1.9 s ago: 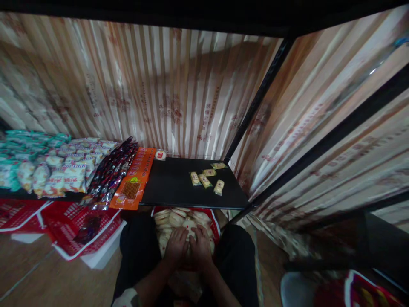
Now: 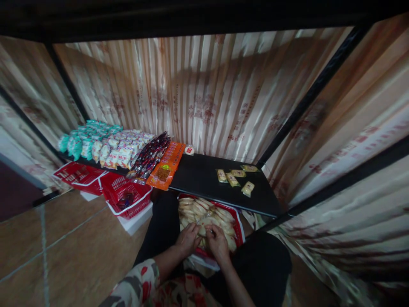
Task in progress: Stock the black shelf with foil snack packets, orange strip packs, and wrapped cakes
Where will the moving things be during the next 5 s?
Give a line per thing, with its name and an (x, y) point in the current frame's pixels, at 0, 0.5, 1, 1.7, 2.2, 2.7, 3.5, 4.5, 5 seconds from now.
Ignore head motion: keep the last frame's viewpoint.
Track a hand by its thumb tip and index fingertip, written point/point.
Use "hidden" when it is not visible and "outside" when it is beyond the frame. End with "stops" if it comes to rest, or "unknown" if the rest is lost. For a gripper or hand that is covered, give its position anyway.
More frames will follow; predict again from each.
round white wrapped cake with red label: (202, 231) (204, 236) (203, 233) (202, 215) (202, 203) (203, 196) (202, 182) (193, 163) (191, 157)
left hand: (200, 239)/(203, 230) (200, 242)/(203, 232) (198, 240)/(202, 230) (195, 216)/(198, 214) (201, 206)/(199, 203) (207, 203)/(203, 202) (198, 185)/(194, 185) (191, 171)/(189, 165) (192, 166)/(192, 159)
right hand: (208, 229)/(205, 229) (210, 235)/(206, 234) (209, 236)/(206, 229) (210, 218)/(214, 212) (210, 206)/(209, 205) (210, 194)/(213, 191) (206, 181)/(208, 183) (196, 164)/(197, 164) (194, 158)/(194, 158)

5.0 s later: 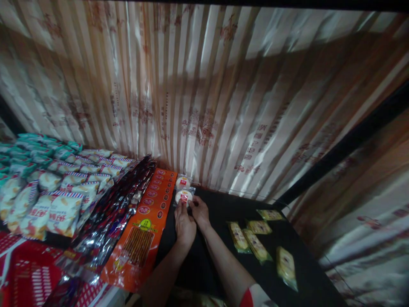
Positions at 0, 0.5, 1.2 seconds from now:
round white wrapped cake with red label: (184, 198) (183, 187) (183, 187)
left hand: (187, 218)/(187, 202) (184, 206)/(185, 194) (185, 205)/(183, 193)
right hand: (190, 201)/(189, 199) (188, 192)/(187, 191) (190, 192)/(191, 189)

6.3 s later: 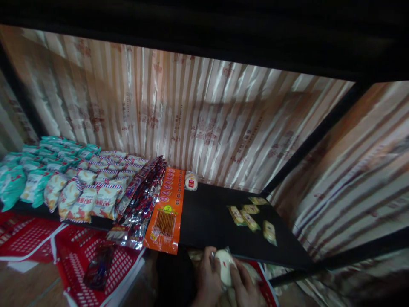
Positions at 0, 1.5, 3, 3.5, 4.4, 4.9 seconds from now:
round white wrapped cake with red label: (224, 265) (219, 236) (203, 204) (196, 194) (192, 188) (192, 188)
left hand: (215, 259)/(217, 252) (208, 231)/(212, 235) (196, 206)/(194, 198) (196, 205)/(196, 196) (193, 199)/(193, 191) (198, 206)/(198, 198)

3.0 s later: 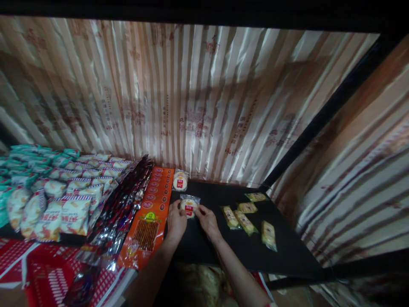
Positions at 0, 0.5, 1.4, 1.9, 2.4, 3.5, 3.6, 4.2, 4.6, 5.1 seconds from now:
round white wrapped cake with red label: (189, 207) (183, 196) (180, 188) stops
round white wrapped cake with red label: hidden hidden hidden hidden hidden outside outside outside outside (217, 298)
left hand: (181, 210)/(180, 201) (182, 209)/(183, 198) (180, 202)/(181, 192) (184, 210)/(186, 200) (201, 243)/(208, 239) outside outside outside outside/(225, 298) (212, 286)/(215, 285)
right hand: (193, 208)/(191, 208) (188, 195)/(187, 196) (185, 189)/(187, 186) (191, 196)/(192, 192) (209, 227)/(204, 219) outside outside outside/(240, 306) outside/(237, 292) (232, 301)/(228, 295)

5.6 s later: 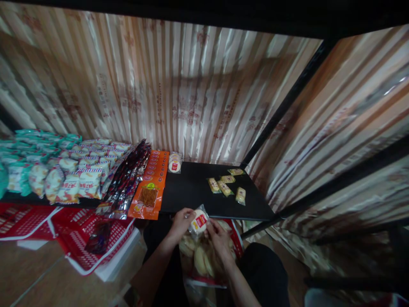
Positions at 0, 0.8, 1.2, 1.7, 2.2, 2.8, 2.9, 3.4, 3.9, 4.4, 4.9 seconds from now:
round white wrapped cake with red label: (199, 221) (193, 208) (191, 208) (187, 203) (183, 190) (180, 176) (178, 175) (176, 170) stops
left hand: (196, 213)/(195, 214) (191, 211)/(190, 208) (189, 210)/(190, 208) (185, 202)/(185, 197) (176, 190)/(175, 184) (177, 186)/(177, 179) (176, 184)/(177, 177) (176, 180)/(176, 174) (175, 180)/(177, 172) (176, 180)/(177, 172) (181, 186)/(183, 183)
right hand: (207, 222)/(205, 221) (198, 218)/(198, 218) (196, 212)/(202, 203) (193, 202)/(192, 200) (188, 191)/(188, 192) (184, 178)/(184, 178) (184, 177)/(184, 177) (181, 173)/(181, 173) (181, 171)/(180, 171) (180, 171)/(182, 170) (186, 180)/(185, 176)

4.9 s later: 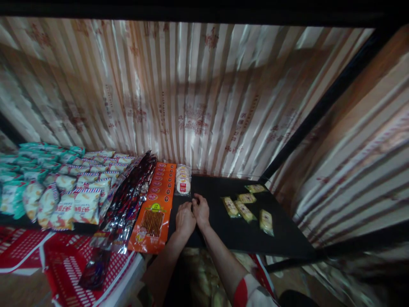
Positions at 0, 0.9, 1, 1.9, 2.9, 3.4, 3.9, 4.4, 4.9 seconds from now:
round white wrapped cake with red label: hidden outside outside outside (237, 305) (234, 299) (220, 288) (212, 271) (212, 255)
left hand: (190, 209)/(193, 204) outside outside outside outside (227, 294)/(234, 299) (215, 274)/(219, 274) (204, 262)/(204, 258) (204, 261)/(197, 250)
right hand: (196, 200)/(194, 195) (249, 303)/(243, 287) outside/(243, 295) outside outside/(233, 302) (236, 306)/(231, 287) (226, 292)/(221, 280) (218, 276)/(215, 268) (217, 264)/(218, 261)

